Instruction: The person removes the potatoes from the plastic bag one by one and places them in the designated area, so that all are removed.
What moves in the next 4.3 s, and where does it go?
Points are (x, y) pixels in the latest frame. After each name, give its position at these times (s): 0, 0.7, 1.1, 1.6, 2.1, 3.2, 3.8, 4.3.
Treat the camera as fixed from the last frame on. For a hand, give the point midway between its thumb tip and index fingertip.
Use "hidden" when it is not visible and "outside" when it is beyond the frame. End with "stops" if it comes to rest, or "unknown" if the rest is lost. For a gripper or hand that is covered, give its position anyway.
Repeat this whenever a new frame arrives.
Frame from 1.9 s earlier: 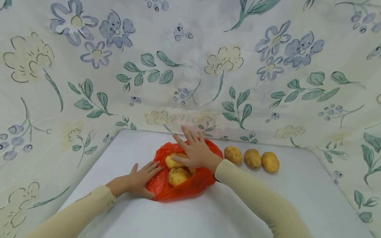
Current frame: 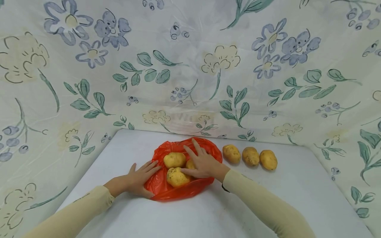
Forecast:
right hand: (173, 156) (178, 161) (182, 163) stops

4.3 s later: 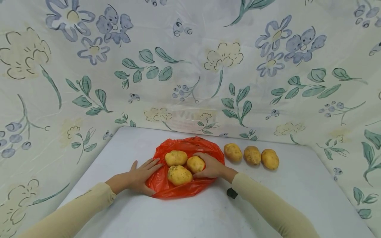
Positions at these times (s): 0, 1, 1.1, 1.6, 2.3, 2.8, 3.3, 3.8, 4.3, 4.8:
smooth yellow potato: (196, 165) (198, 152) (199, 150) (204, 140) (214, 134) (224, 138) (231, 145) (234, 149) (234, 159) (235, 165)
right hand: (183, 164) (184, 151) (185, 149) (190, 139) (199, 132) (208, 137) (217, 144) (220, 149) (221, 158) (222, 164)

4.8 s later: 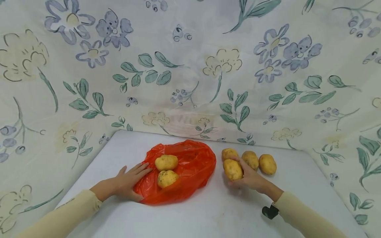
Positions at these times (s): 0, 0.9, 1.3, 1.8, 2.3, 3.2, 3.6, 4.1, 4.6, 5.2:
right hand: (220, 168) (219, 174) (217, 174) (218, 174) (218, 174) (219, 174) (219, 173) (225, 175) (235, 161) (242, 154)

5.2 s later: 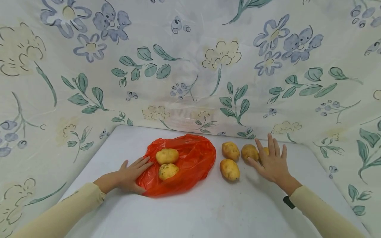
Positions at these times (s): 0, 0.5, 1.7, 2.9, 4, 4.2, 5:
right hand: (242, 148) (241, 148) (220, 139) (211, 141) (200, 138) (198, 137) unknown

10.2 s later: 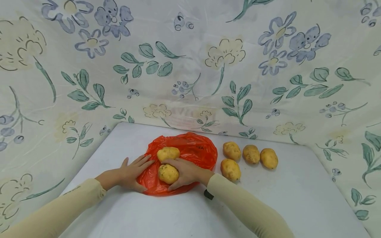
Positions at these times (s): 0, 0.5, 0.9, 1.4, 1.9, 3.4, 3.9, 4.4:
yellow potato with dark spots: (168, 173) (168, 174) (169, 172) (171, 162) (174, 156) (193, 155) (201, 150) (211, 146)
right hand: (155, 175) (154, 175) (155, 174) (157, 162) (158, 155) (175, 154) (185, 148) (194, 145)

